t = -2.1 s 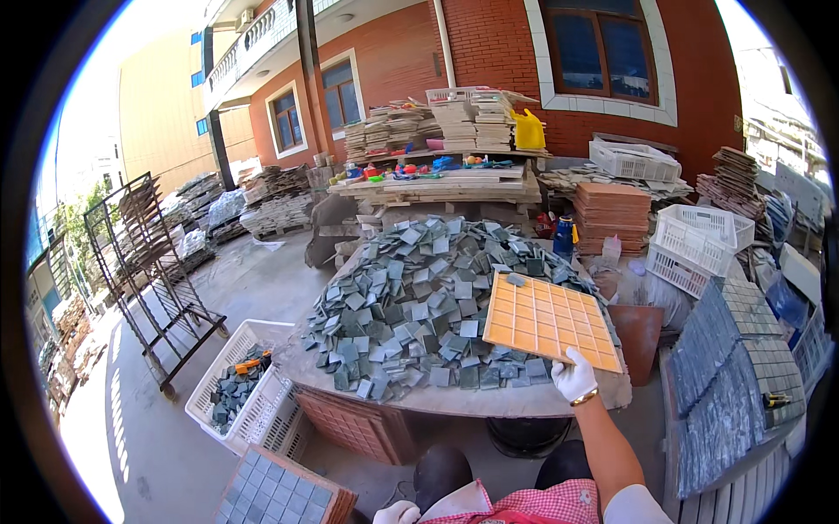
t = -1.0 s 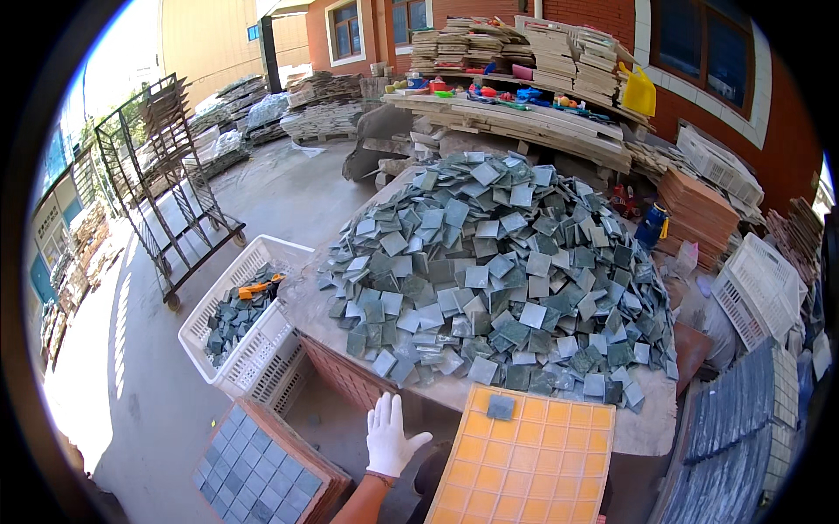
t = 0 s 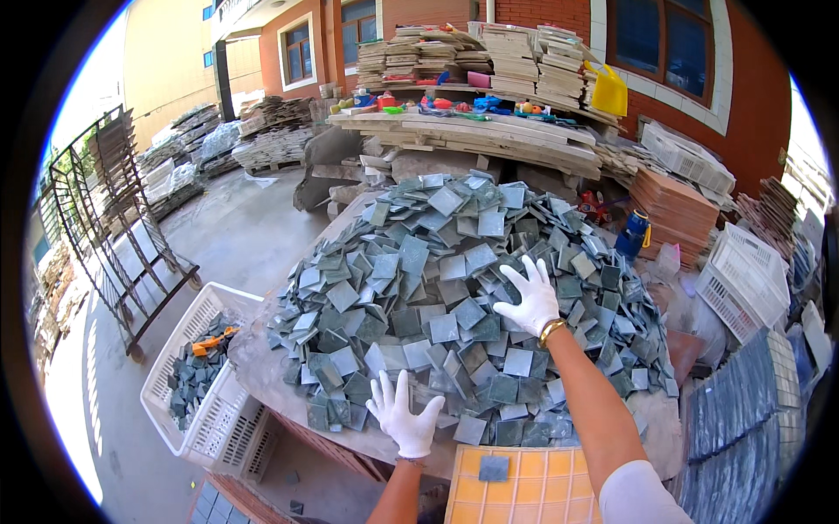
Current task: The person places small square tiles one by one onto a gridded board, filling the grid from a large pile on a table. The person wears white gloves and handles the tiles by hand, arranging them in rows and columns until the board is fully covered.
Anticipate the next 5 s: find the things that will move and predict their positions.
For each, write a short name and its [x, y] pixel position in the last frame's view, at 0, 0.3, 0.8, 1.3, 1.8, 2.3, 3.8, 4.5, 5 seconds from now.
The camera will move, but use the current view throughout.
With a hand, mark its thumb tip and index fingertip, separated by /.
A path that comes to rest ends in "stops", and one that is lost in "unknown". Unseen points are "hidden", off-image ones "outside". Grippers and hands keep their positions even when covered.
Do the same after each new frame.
bunch of gray-green tiles: [465, 347] [483, 359] [494, 362] [503, 387] [487, 400] [530, 464] [539, 495] [538, 505] [532, 517]
left hand: [441, 400]/[405, 374] [481, 392]/[451, 362] [442, 375]/[420, 347] [475, 401]/[450, 365] [485, 396]/[467, 366] [502, 476]/[498, 439] outside/[544, 497] outside outside
right hand: [498, 306]/[505, 268] [513, 356]/[511, 328] [537, 333]/[563, 311] [538, 373]/[557, 345] [516, 375]/[507, 368] [551, 456]/[542, 429] [590, 440]/[596, 412] [595, 443]/[604, 424] outside

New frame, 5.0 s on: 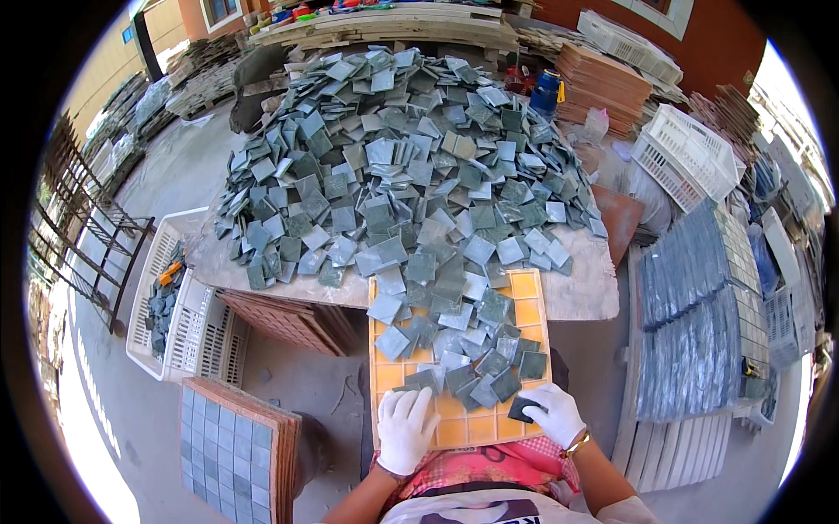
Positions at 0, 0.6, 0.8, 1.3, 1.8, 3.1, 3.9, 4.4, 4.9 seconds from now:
near-black square tile: [523, 409] [521, 410] [521, 410] [521, 410] [521, 410] [521, 410] [541, 414] [502, 422] [545, 417]
gray-green square tile: [421, 383] [435, 393] [427, 415] [432, 415] [418, 423] [396, 428] stops
left hand: [435, 418]/[429, 390] [433, 411]/[434, 381] [426, 432]/[423, 405] [431, 432]/[425, 408] [418, 441]/[410, 414] [397, 446]/[387, 415] [503, 398]/[506, 376] [400, 446]/[387, 420] [392, 449]/[383, 421]
right hand: [525, 410]/[524, 392] [528, 391]/[538, 357] [490, 382]/[489, 349] [450, 313]/[440, 293] [447, 323]/[442, 302] [536, 380]/[533, 361] [536, 430]/[546, 402] [500, 439]/[504, 409] [545, 434]/[549, 405]

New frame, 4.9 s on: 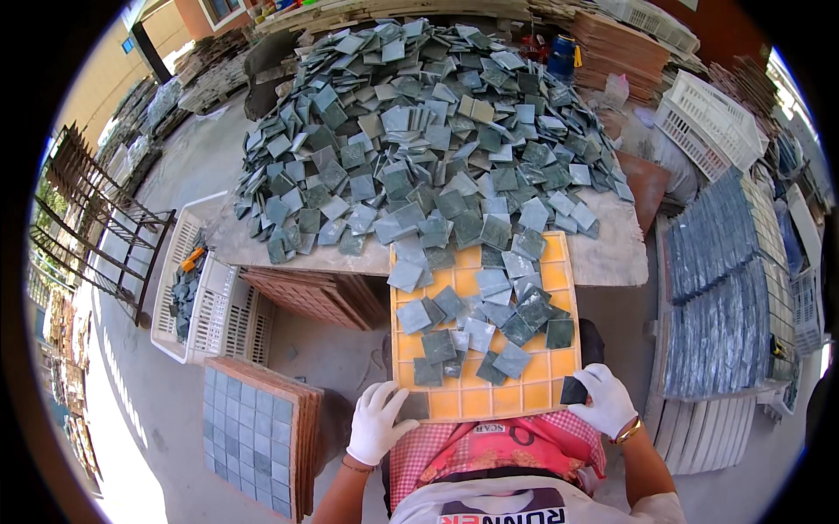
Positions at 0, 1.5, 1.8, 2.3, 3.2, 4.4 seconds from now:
near-black square tile: [573, 390] [552, 366] [554, 376] [555, 370] [564, 393] [561, 394]
gray-green square tile: [414, 406] [420, 403] [398, 401] [421, 407] [410, 406] hidden
gray-green square tile: [513, 360] [513, 360] [513, 360] [513, 360] [513, 360] [544, 377]
left hand: [414, 423]/[405, 393] [443, 281]/[440, 242] [402, 412]/[399, 380] [425, 422]/[419, 392] [411, 423]/[402, 395] [431, 396]/[427, 364]
right hand: [572, 409]/[577, 377] [545, 383]/[557, 353] [548, 394]/[558, 361] [552, 385]/[560, 354] [560, 411]/[566, 379] [551, 370]/[541, 364]

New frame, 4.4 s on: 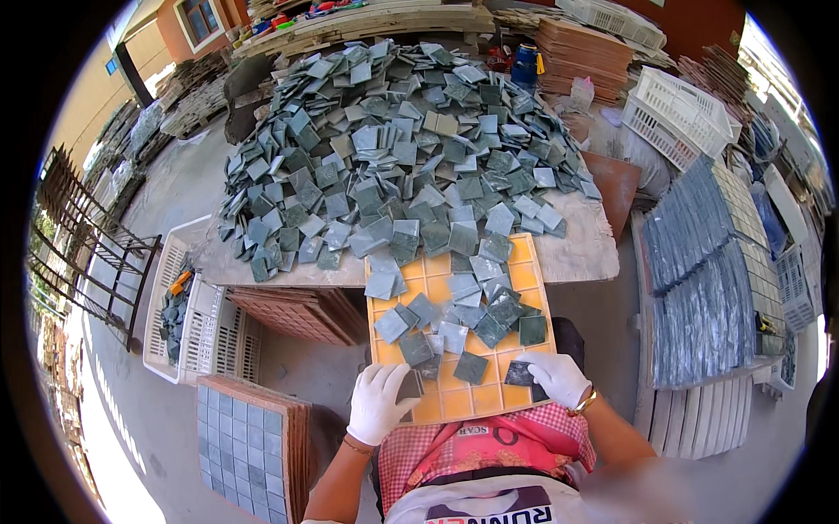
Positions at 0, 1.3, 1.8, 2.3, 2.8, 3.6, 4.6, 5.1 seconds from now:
dark green square tile: [471, 368] [471, 368] [485, 384] [484, 400] stops
gray-green square tile: [520, 373] [509, 390] hidden hidden hidden hidden [515, 393] [515, 393]
gray-green square tile: [416, 348] [416, 348] [416, 348] [416, 348] [416, 348] [416, 348] [415, 379] hidden
gray-green square tile: hidden [407, 381] [407, 381] [407, 381] [407, 381] [456, 403] stops
left hand: [413, 401]/[407, 369] [455, 422]/[448, 392] [435, 423]/[430, 392] [440, 426]/[440, 400] [419, 391]/[396, 364] [456, 419]/[449, 390] [425, 396]/[419, 362] [459, 393]/[459, 358]
right hand: [530, 367]/[520, 362] [496, 398]/[494, 368] [496, 398]/[488, 371] [491, 417]/[483, 392] [460, 351]/[469, 333] [487, 386]/[478, 355] [437, 366]/[438, 339] [524, 346]/[514, 337]

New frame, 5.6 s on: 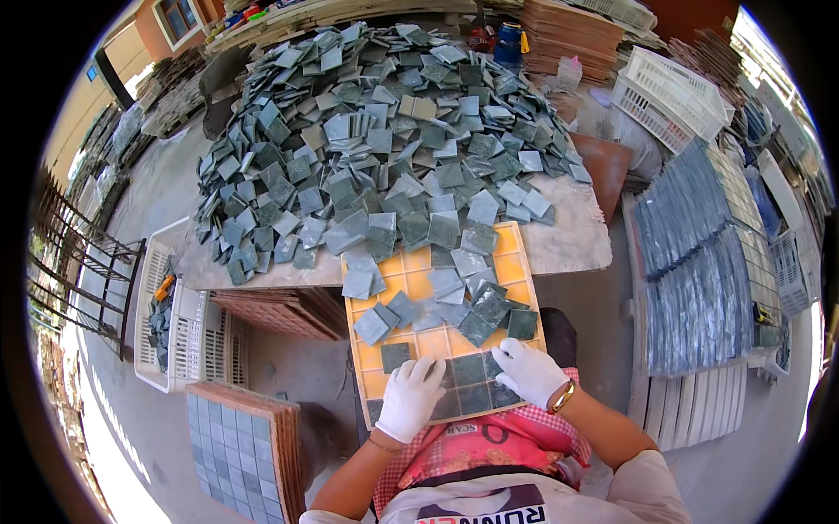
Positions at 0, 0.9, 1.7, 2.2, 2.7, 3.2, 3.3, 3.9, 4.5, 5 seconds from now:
dark green square tile: [523, 324] [527, 325] [527, 357] hidden hidden hidden hidden hidden hidden hidden
dark green square tile: hidden hidden [494, 308] [502, 313] [435, 346] [428, 363] [425, 365] [445, 363] [408, 351] [406, 349]
blue-gray square tile: [371, 327] [371, 327] [371, 327] [376, 328] [374, 390] stops
dark green square tile: hidden hidden [377, 330] [377, 330] [377, 330] [377, 330] [377, 330] [377, 330] [366, 360] [376, 352]
left hand: [441, 391]/[444, 365] [410, 399]/[404, 368] [412, 394]/[400, 355] [392, 344]/[368, 312] [372, 398]/[374, 381] [394, 401]/[390, 367] [395, 403]/[390, 369] [397, 399]/[377, 363] [373, 379]/[368, 345] [387, 368]/[378, 346]
right hand: [498, 377]/[496, 357] [528, 332]/[532, 310] [526, 360]/[528, 331] [498, 332]/[510, 297] [438, 365]/[436, 328] [434, 381]/[426, 346] [431, 382]/[422, 347] [449, 380]/[444, 345] [416, 370]/[407, 337] [409, 365]/[405, 348]

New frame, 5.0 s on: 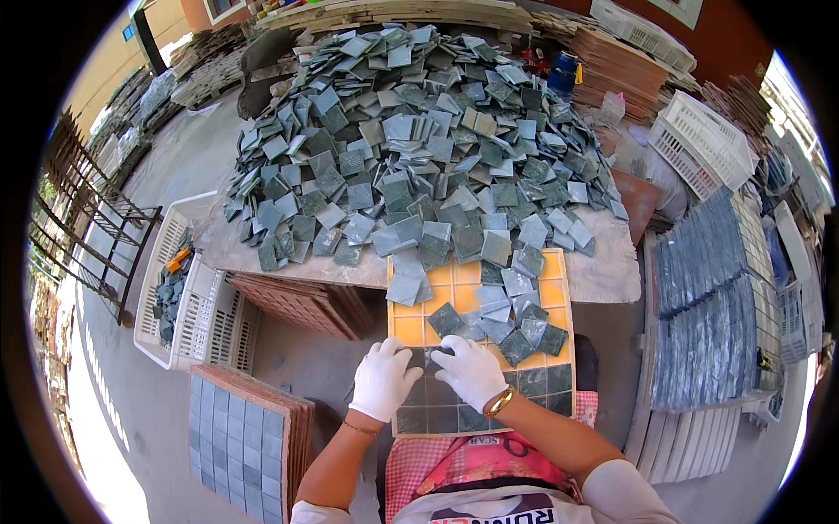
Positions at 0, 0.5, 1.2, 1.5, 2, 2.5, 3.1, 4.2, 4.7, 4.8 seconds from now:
dark green square tile: [446, 321] [445, 321] [218, 291] hidden hidden hidden hidden hidden hidden hidden
dark green square tile: [515, 347] [515, 345] [521, 348] [519, 352] [507, 364] [497, 364] [499, 360] hidden hidden hidden
blue-gray square tile: hidden [470, 328] [470, 328] [470, 328] [466, 326] [465, 360] [474, 358] hidden hidden hidden
dark green square tile: [552, 339] [552, 339] [552, 339] [552, 339] [552, 339] [552, 339] [552, 339] [556, 350] [546, 353] [545, 355]
left hand: [418, 376]/[412, 352] [447, 346]/[435, 325] [234, 305]/[200, 285] [323, 314]/[301, 282] [464, 339]/[459, 320] [458, 375]/[458, 345] [481, 379]/[475, 344] [522, 353]/[526, 335] [524, 371]/[525, 342] [521, 376]/[523, 346]
right hand: [440, 375]/[437, 358] [511, 360]/[528, 330] [523, 348]/[534, 339] [526, 346]/[528, 337] [510, 357]/[511, 349] [500, 380]/[497, 354] [502, 374]/[502, 349] [561, 367]/[556, 335] [547, 368]/[544, 345] [547, 374]/[544, 348]

